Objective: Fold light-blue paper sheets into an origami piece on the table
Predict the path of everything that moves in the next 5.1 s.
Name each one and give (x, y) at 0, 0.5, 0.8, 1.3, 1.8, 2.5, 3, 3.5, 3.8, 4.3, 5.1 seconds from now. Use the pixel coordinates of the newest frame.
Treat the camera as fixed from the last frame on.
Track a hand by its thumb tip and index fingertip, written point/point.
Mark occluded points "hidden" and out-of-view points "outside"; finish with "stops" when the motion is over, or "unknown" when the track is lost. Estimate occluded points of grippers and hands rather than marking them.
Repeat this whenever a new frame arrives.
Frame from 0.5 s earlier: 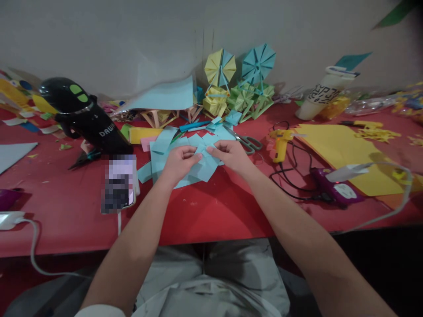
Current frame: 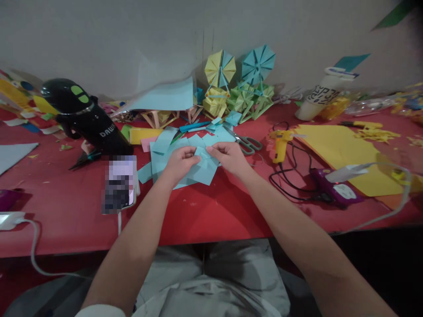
left hand: (204, 158)/(201, 156) (207, 159)/(195, 163) (208, 155)/(191, 165) (203, 151)/(189, 165) (206, 158)/(199, 159) (201, 155)/(198, 154) (201, 154)/(199, 151) (203, 154)/(200, 153) (205, 153)/(203, 151) (202, 155)/(197, 152) (204, 154)/(198, 153)
right hand: (205, 148)/(214, 158) (203, 151)/(213, 160) (204, 149)/(214, 159) (205, 148)/(215, 158) (205, 148)/(215, 157) (204, 149)/(206, 152) (204, 153)/(209, 156) unknown

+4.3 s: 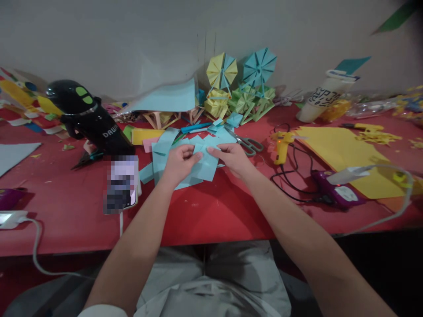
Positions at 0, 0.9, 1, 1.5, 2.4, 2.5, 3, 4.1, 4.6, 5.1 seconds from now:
left hand: (204, 155)/(199, 152) (206, 155)/(199, 154) (208, 156)/(203, 154) (210, 158)/(206, 156) (206, 154)/(204, 160) (204, 153)/(202, 161) (205, 151)/(203, 159) (201, 159)/(201, 156) (201, 158)/(198, 153) (194, 155)/(195, 152)
right hand: (207, 149)/(214, 158) (210, 149)/(212, 154) (210, 150)/(212, 155) (206, 149)/(215, 158) (206, 154)/(210, 159) (205, 154)/(209, 160) (205, 153)/(214, 159) (213, 148)/(213, 141) (214, 147)/(217, 144) (209, 150)/(218, 156)

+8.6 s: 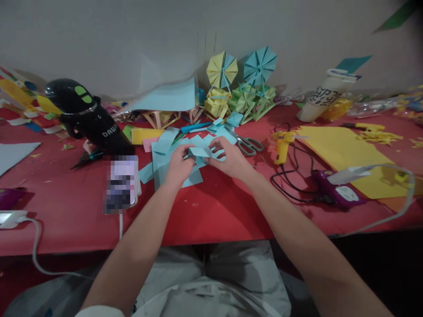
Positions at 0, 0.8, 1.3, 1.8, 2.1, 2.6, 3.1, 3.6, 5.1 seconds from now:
left hand: (195, 158)/(197, 146) (199, 159)/(199, 157) (199, 163)/(205, 152) (198, 161)/(204, 151) (198, 161)/(205, 150) (199, 163)/(206, 151) (206, 159)/(208, 151) (209, 163)/(209, 151) (198, 159)/(200, 150)
right hand: (205, 160)/(209, 148) (206, 165)/(209, 160) (207, 162)/(207, 162) (208, 158)/(206, 158) (206, 158)/(206, 159) (205, 158)/(207, 159) (206, 156)/(209, 155) (206, 156)/(209, 154) (210, 159)/(223, 157)

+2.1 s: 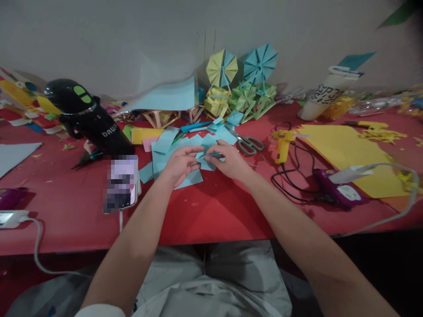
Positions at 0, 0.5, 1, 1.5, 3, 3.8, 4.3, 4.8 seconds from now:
light-blue folded origami paper: (208, 159) (208, 159) (210, 159) (210, 159) (207, 153) stops
left hand: (198, 161)/(205, 149) (199, 162)/(206, 150) (206, 158)/(207, 150) (209, 162)/(208, 150) (198, 158)/(199, 149) stops
right hand: (206, 158)/(206, 158) (205, 157)/(207, 158) (206, 156)/(209, 155) (206, 156)/(209, 154) (210, 158)/(223, 157) (212, 156)/(219, 159) (211, 155)/(221, 159) (209, 151)/(217, 157)

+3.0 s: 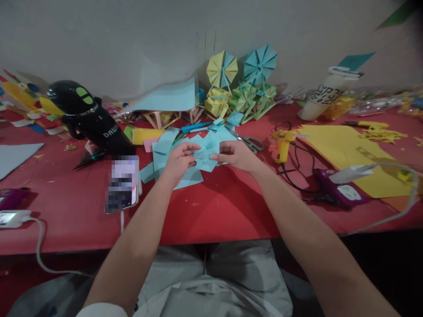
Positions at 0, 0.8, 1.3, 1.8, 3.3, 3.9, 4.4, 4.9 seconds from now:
left hand: (198, 158)/(200, 149) (196, 157)/(197, 148) (197, 157)/(198, 147) (199, 157)/(199, 148) (201, 149)/(193, 148) (206, 153)/(199, 148) (202, 152)/(198, 148) (208, 155)/(200, 149)
right hand: (210, 158)/(223, 157) (213, 156)/(219, 160) (212, 155)/(221, 160) (209, 151)/(218, 157) (210, 143)/(223, 156) (209, 144)/(223, 156) (208, 147)/(218, 158) (205, 152)/(211, 159)

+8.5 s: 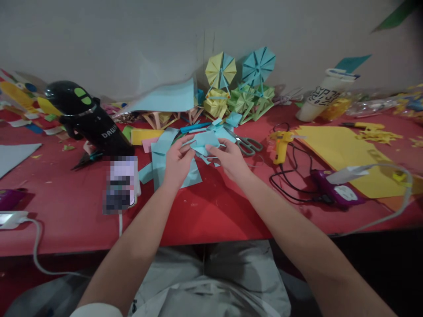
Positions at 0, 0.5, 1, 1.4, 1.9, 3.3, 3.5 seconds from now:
light-blue folded origami paper: (202, 145) (202, 150) (203, 152) (202, 154) (203, 157) (204, 153) (203, 153)
left hand: (196, 150)/(195, 137) (201, 152)/(194, 146) (206, 152)/(200, 150) (198, 149)/(196, 151) (195, 144)/(194, 150) (200, 149)/(197, 153) (198, 151)/(195, 150)
right hand: (205, 144)/(212, 142) (205, 153)/(210, 143) (203, 152)/(205, 155) (205, 152)/(205, 153) unknown

